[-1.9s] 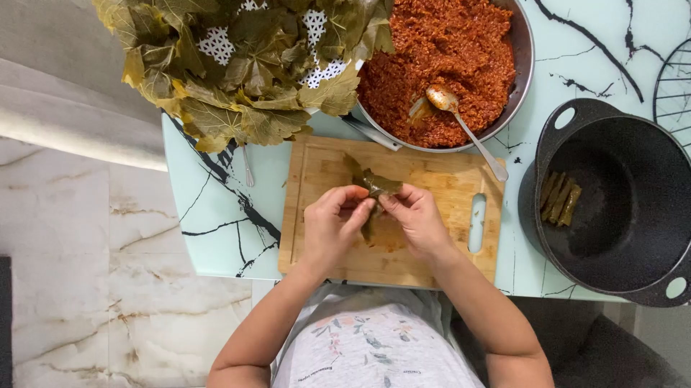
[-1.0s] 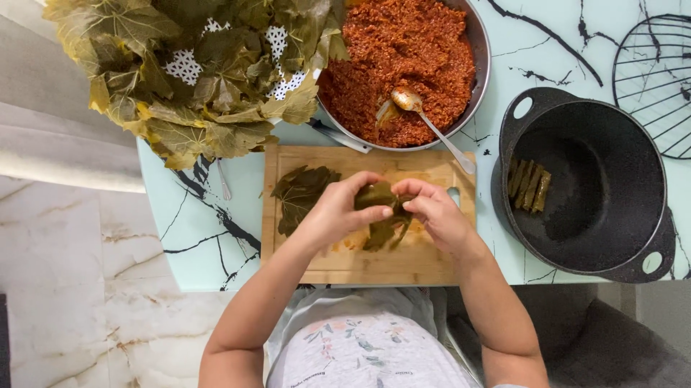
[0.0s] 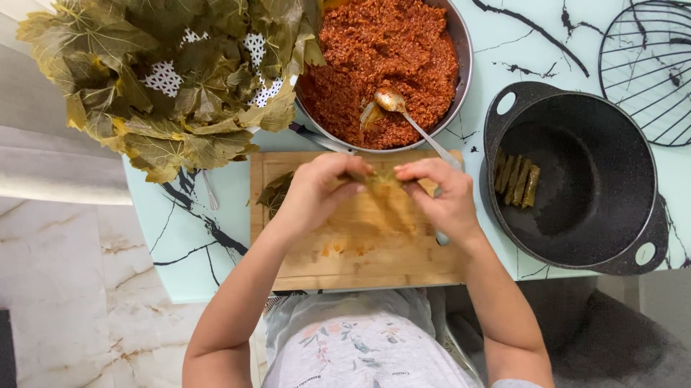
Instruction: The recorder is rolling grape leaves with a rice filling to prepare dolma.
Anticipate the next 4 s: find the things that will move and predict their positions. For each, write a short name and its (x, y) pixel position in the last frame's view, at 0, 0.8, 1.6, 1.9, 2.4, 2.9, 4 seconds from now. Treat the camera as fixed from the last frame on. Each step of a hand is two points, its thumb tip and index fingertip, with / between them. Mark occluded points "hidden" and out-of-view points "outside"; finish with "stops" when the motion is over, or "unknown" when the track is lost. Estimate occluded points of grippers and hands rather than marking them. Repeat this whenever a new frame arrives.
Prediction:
deeply lobed grape leaf: (383, 185) (371, 203) stops
left hand: (364, 185)/(363, 169) (329, 258)/(349, 249) (378, 236)/(381, 222) (381, 237)/(380, 226) (370, 250)/(378, 235) (384, 252)/(386, 240) (374, 257)/(382, 245)
right hand: (405, 184)/(402, 174) (397, 231)/(395, 215) (399, 233)/(401, 216) (395, 233)/(398, 210) (407, 249)/(400, 236) (403, 214)/(417, 211) (403, 215)/(415, 206)

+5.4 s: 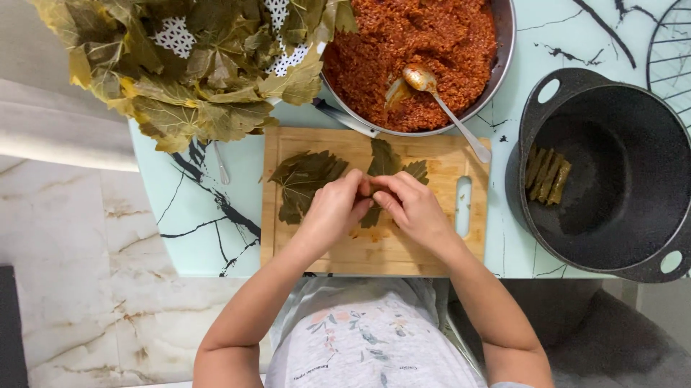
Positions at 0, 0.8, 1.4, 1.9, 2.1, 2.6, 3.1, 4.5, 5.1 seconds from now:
left hand: (368, 203)/(360, 190) (351, 200)/(357, 179) (367, 214)/(358, 178) (364, 213)/(356, 176) (362, 212)/(357, 178) (363, 213)/(359, 178) (361, 213)/(357, 178) (373, 213)/(369, 206) (368, 213)/(365, 208)
right hand: (376, 196)/(375, 181) (383, 206)/(383, 196) (374, 201)/(373, 187) (379, 207)/(377, 195) (378, 205)/(380, 196) (384, 207)/(383, 190) (382, 210)/(383, 201) (387, 218)/(379, 204) (385, 210)/(384, 200)

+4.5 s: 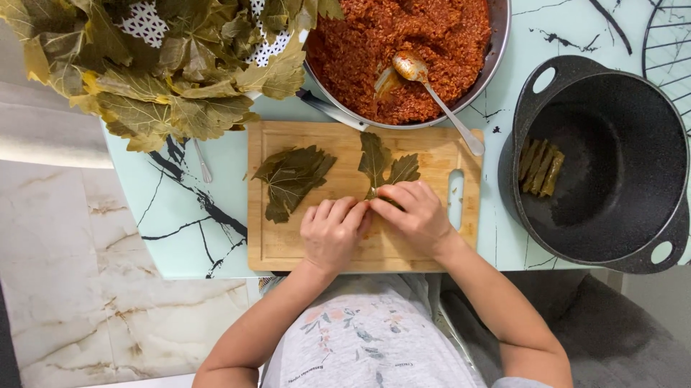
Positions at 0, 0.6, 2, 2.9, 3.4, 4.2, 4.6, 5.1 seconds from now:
deeply lobed grape leaf: (381, 176) (379, 174) (378, 192) (379, 195) (378, 188) stops
left hand: (368, 209)/(365, 202) (363, 209)/(360, 204) (358, 199)/(348, 197) (357, 225)/(365, 204) (330, 208)/(341, 180) (361, 188)/(348, 182) (356, 194)/(350, 182) (351, 219)/(352, 200)
right hand: (383, 214)/(375, 200) (381, 206)/(379, 196) (369, 174)/(358, 166) (353, 183)/(353, 172) (376, 160)/(372, 152) (369, 196)/(378, 178) (373, 194)/(378, 184) (389, 202)/(382, 192)

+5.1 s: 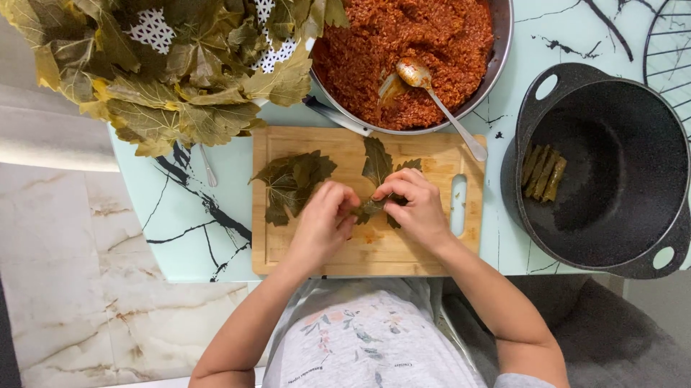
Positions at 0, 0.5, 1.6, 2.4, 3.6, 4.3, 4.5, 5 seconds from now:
left hand: (350, 219)/(351, 201) (370, 223)/(361, 198) (374, 212)/(367, 202) (373, 212)/(361, 206) (331, 168)/(336, 151) (330, 207)/(346, 185) (331, 215)/(343, 194) (336, 215)/(347, 200)
right hand: (387, 203)/(380, 193) (388, 201)/(395, 188) (387, 205)/(377, 189) (386, 205)/(378, 195) (366, 220)/(363, 196) (368, 231)/(369, 217) (368, 229)/(363, 212) (371, 226)/(368, 210)

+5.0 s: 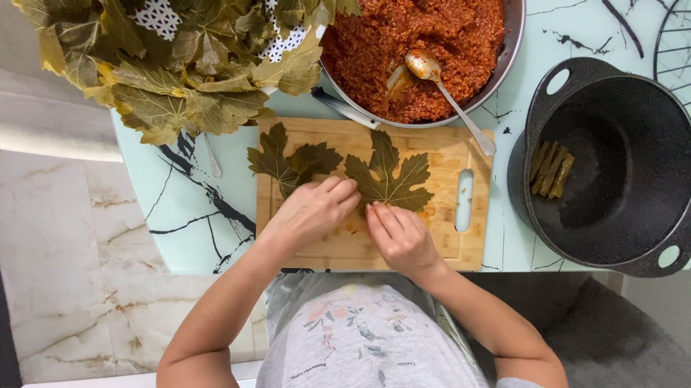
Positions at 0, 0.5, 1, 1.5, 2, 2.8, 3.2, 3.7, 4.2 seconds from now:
left hand: (340, 211)/(351, 196) (334, 222)/(338, 210) (372, 169)/(353, 163) (377, 166)/(367, 157) (376, 172)/(373, 143) (376, 172)/(366, 146) (366, 147)/(363, 135) (379, 158)/(367, 146) (370, 149)/(356, 143)
right hand: (375, 222)/(372, 206) (375, 230)/(369, 213) (396, 159)/(405, 149) (388, 161)/(398, 146) (386, 161)/(391, 138) (393, 156)/(391, 138) (390, 152)/(391, 134) (392, 157)/(395, 138) (390, 157)/(388, 144)

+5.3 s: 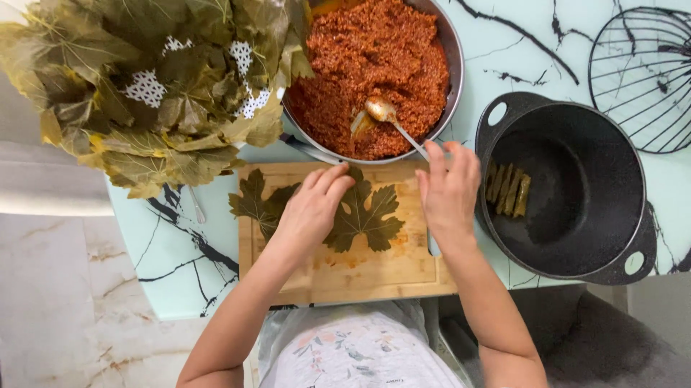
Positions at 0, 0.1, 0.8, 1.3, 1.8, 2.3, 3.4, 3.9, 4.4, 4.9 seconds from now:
deeply lobed grape leaf: (364, 217) (364, 217) (364, 217) (364, 217) (364, 217) (364, 217) (364, 217) (364, 217) (364, 217) (363, 197)
metal spoon: (403, 131) (403, 133) (387, 151) (414, 137) (414, 140) (409, 140) (414, 145) (423, 158) (398, 151) (400, 132)
portion of red rice filling: hidden hidden hidden hidden hidden (361, 128) (360, 127) (370, 135) (367, 186) (369, 210)
left hand: (328, 205)/(347, 182) (328, 209)/(343, 166) (317, 187)/(338, 154) (323, 182)/(344, 146) (357, 145)/(367, 129) (352, 129)/(355, 116) (346, 139)/(350, 119) (368, 126)/(368, 109) (361, 195)/(369, 172) (357, 224)/(366, 194)
right hand: (419, 169)/(433, 146) (441, 169)/(427, 140) (410, 173)/(405, 164) (452, 149)/(438, 145) (452, 151)/(438, 146) (440, 162)/(431, 156) (450, 151)/(438, 147) (455, 176)/(445, 169) (421, 189)/(420, 171) (378, 224)/(381, 195)

